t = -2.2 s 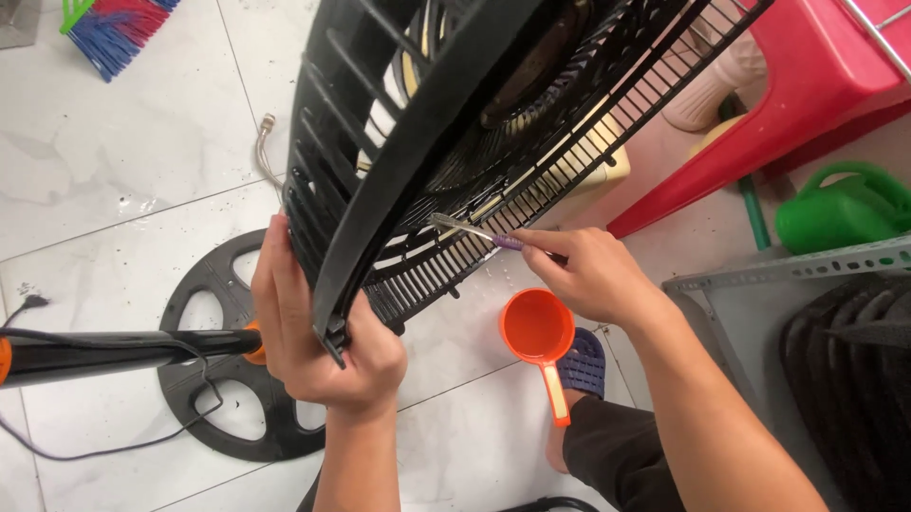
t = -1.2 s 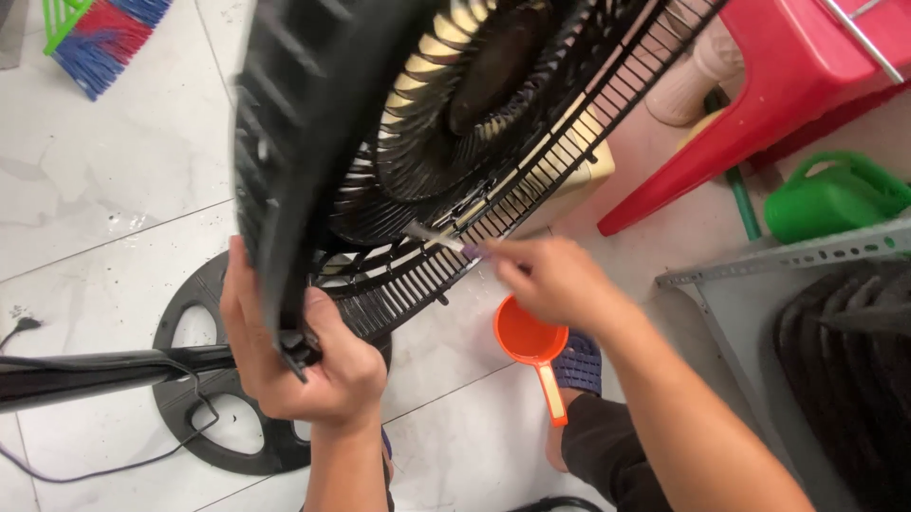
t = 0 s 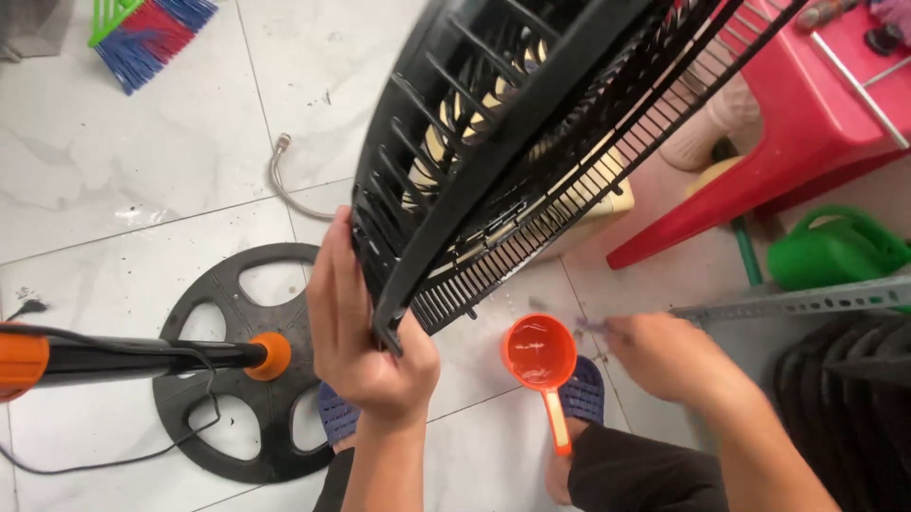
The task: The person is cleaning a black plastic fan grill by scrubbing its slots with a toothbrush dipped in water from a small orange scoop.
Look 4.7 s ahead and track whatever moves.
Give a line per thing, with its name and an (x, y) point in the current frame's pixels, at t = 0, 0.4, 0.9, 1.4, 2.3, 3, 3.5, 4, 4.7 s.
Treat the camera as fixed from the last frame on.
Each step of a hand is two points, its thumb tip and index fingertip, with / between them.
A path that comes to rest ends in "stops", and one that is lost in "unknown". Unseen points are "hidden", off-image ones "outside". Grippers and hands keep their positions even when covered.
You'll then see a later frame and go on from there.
black plastic fan grill: (534, 121) (544, 126) (533, 122) (548, 122) (544, 119) (540, 125) (531, 135) (513, 161) (504, 145)
purple-handled toothbrush: (587, 324) (512, 270) (518, 269) (510, 271) (545, 257) (525, 264) (544, 247) (522, 249) (569, 365)
left hand: (369, 282)/(345, 237) (370, 283)/(345, 237) (366, 278)/(338, 234) (373, 284)/(350, 234) (365, 271)/(339, 235) (376, 274)/(342, 239) (377, 275)/(347, 240) (366, 283)/(337, 251) (356, 279)/(322, 240)
right hand: (612, 330)/(605, 340) (540, 289)/(524, 272) (541, 285)/(521, 276) (534, 288)/(518, 308) (579, 273)/(557, 259) (556, 284)/(536, 264) (575, 267)/(558, 251) (558, 251)/(530, 258) (588, 372)/(569, 368)

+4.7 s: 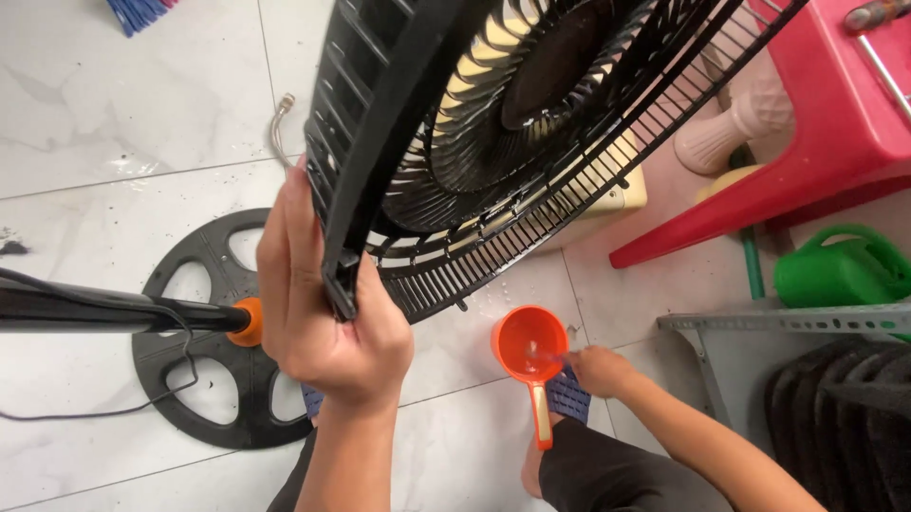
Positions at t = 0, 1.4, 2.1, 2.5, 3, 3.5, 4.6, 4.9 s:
black plastic fan grill: (512, 100) (494, 97) (511, 94) (512, 91) (514, 88) (511, 81) (494, 153) (489, 160)
purple-handled toothbrush: (558, 357) (526, 250) (522, 246) (532, 245) (532, 237) (542, 233) (525, 248) (542, 222)
left hand: (334, 237)/(298, 188) (327, 261)/(319, 190) (341, 259)/(322, 187) (331, 237)/(305, 188) (329, 243)/(309, 186) (331, 240)/(306, 187) (365, 245)/(320, 204) (364, 236)/(321, 198)
right hand: (577, 366)/(558, 360) (542, 264)/(538, 246) (535, 258)/(527, 249) (553, 258)/(544, 246) (553, 248)/(540, 231) (565, 244)/(553, 226) (545, 250)/(525, 270) (567, 235)/(557, 224)

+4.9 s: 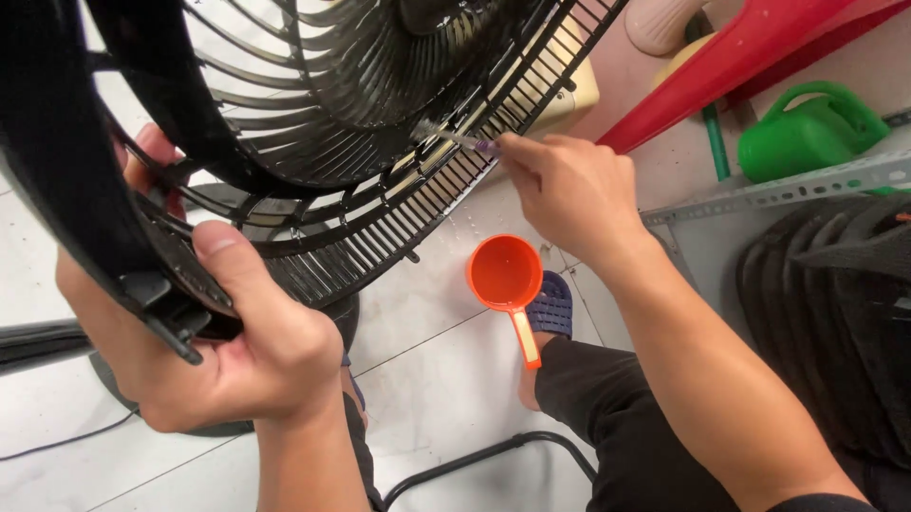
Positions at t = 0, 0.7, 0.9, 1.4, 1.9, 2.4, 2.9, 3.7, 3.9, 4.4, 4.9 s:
black plastic fan grill: (356, 78) (360, 46) (356, 35) (358, 12) outside outside (348, 15) outside outside outside outside
purple-handled toothbrush: (481, 145) (489, 137) (490, 134) (501, 119) (499, 116) (567, 152) (536, 277) (469, 166) (465, 174) (475, 166) (491, 151)
left hand: (200, 220)/(117, 180) (207, 220)/(103, 177) (198, 218)/(100, 178) (187, 213)/(84, 174) (188, 210)/(81, 163) (170, 209)/(63, 160) (191, 207)/(89, 158) (170, 201)/(67, 154) (181, 206)/(82, 152) (169, 209)/(66, 158) (165, 212)/(64, 162)
right hand: (510, 155)/(499, 143) (520, 145)/(512, 153) (520, 145)/(509, 130) (533, 137)/(520, 116) (530, 143)/(525, 133) (596, 172)/(579, 160) (561, 280)/(558, 282) (494, 181)/(477, 166) (490, 190)/(474, 172) (503, 187)/(488, 163) (525, 174)/(504, 151)

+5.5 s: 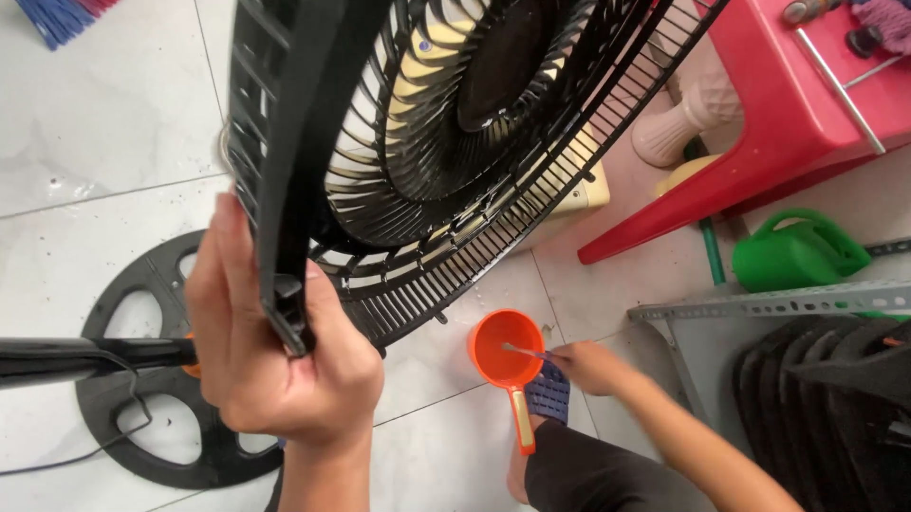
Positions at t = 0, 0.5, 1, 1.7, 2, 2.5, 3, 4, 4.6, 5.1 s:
black plastic fan grill: (463, 102) (447, 132) (439, 126) (454, 119) (454, 115) (460, 119) (473, 107) (460, 107) stops
purple-handled toothbrush: (538, 356) (585, 263) (522, 231) (525, 227) (530, 213) (545, 349) (555, 243) (526, 230) (522, 245) (535, 362)
left hand: (286, 256)/(226, 213) (296, 258)/(233, 216) (291, 246)/(229, 215) (294, 257)/(237, 209) (285, 254)/(226, 208) (291, 257)/(233, 213) (289, 255)/(237, 214) (281, 266)/(241, 219) (289, 275)/(234, 233) (291, 270)/(245, 215)
right hand: (551, 357)/(545, 363) (612, 279)/(603, 278) (546, 246)/(536, 232) (552, 244)/(537, 235) (553, 232)/(547, 219) (560, 354)/(563, 362) (582, 258)/(567, 246) (548, 250)/(539, 228) (541, 262)/(532, 243) (556, 366)/(558, 373)

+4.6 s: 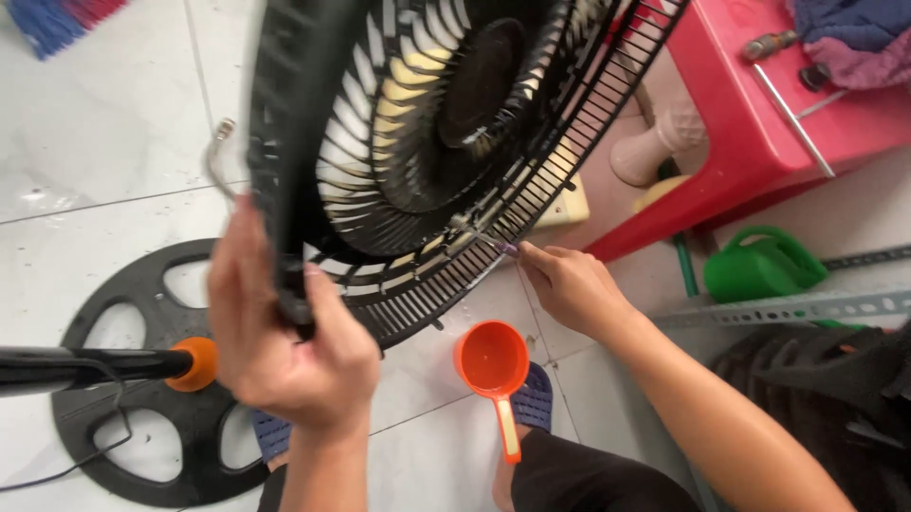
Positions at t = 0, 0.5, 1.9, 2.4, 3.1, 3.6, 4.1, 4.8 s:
black plastic fan grill: (453, 117) (457, 114) (450, 115) (515, 132) outside (882, 39) outside (701, 39)
purple-handled toothbrush: (507, 249) (520, 367) (519, 214) (536, 260) (515, 177) (621, 187) outside outside
left hand: (297, 258)/(251, 217) (302, 250)/(261, 202) (284, 250)/(239, 203) (337, 242)/(320, 200) outside outside (826, 57)/outside (406, 228)/(346, 157)
right hand: (525, 264)/(516, 248) (540, 370)/(541, 377) (562, 230)/(546, 224) (558, 272)/(568, 274) (512, 207)/(520, 230) (621, 233)/(599, 245) outside unknown

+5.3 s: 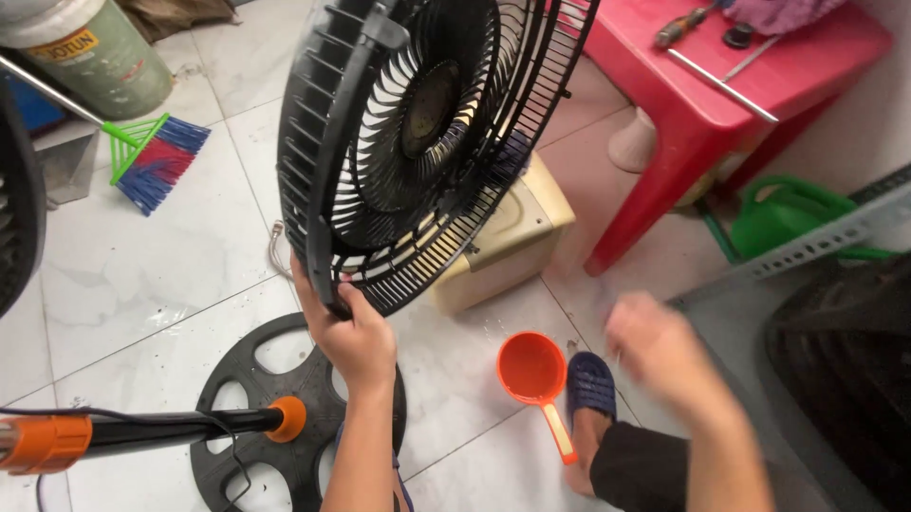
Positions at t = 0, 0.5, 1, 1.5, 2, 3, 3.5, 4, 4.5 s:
black plastic fan grill: (424, 121) (386, 132) (389, 142) (393, 154) (401, 150) (404, 162) (405, 159) (392, 160) (404, 161)
purple-handled toothbrush: (542, 343) (532, 391) (544, 377) (549, 369) (529, 318) (438, 272) (440, 269) (462, 243) (449, 275)
left hand: (339, 290)/(293, 258) (350, 315)/(344, 314) unknown
right hand: (612, 323)/(611, 352) (548, 405)/(543, 400) (556, 393)/(551, 396) (562, 383)/(556, 388) (537, 333)/(539, 331) (462, 277)/(451, 283) (460, 273)/(479, 288) (480, 273)/(472, 269) (484, 278)/(468, 266)

